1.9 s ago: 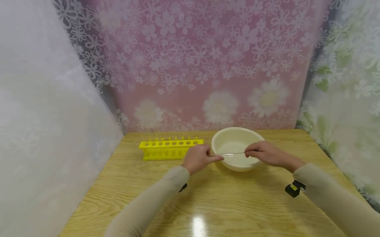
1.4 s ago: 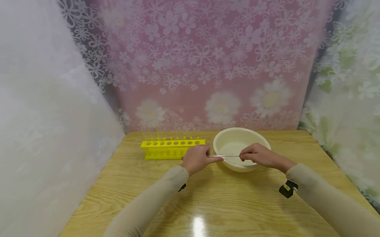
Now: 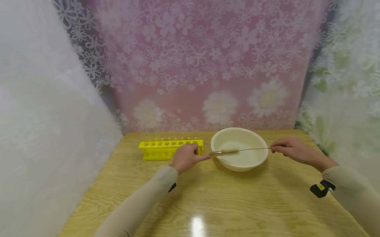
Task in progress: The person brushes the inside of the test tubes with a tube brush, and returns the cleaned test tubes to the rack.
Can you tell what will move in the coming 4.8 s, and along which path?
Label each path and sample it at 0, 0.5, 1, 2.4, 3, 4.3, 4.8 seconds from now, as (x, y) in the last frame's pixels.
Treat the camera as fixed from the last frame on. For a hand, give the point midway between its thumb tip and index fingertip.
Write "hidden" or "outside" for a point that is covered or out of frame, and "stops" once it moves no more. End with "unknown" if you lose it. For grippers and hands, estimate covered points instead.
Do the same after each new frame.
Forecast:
left hand: (208, 157) (218, 158) (219, 158) (210, 156) (221, 157) (210, 158) (219, 158)
right hand: (274, 148) (250, 152) (244, 155) (275, 144) (247, 153) (265, 145) (242, 154)

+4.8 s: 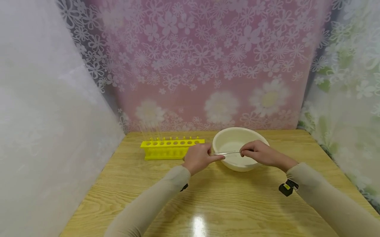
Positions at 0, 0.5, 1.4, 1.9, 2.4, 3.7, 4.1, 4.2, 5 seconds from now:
left hand: (220, 158) (215, 158) (193, 140) (202, 145) (207, 145) (212, 140) (209, 143) (208, 143) (175, 124)
right hand: (244, 154) (256, 152) (296, 145) (296, 149) (297, 150) (296, 149) stops

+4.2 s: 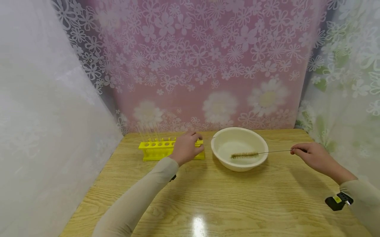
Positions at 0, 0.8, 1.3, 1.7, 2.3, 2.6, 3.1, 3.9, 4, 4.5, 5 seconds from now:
left hand: (206, 143) (173, 124) (169, 125) (169, 127) (172, 134) (172, 135) (171, 136) (170, 140) (170, 141) (172, 144) (179, 148)
right hand: (294, 149) (292, 149) (292, 149) (291, 149) (289, 150) (287, 149) (287, 149) (286, 146) (285, 145) (278, 146) (277, 148)

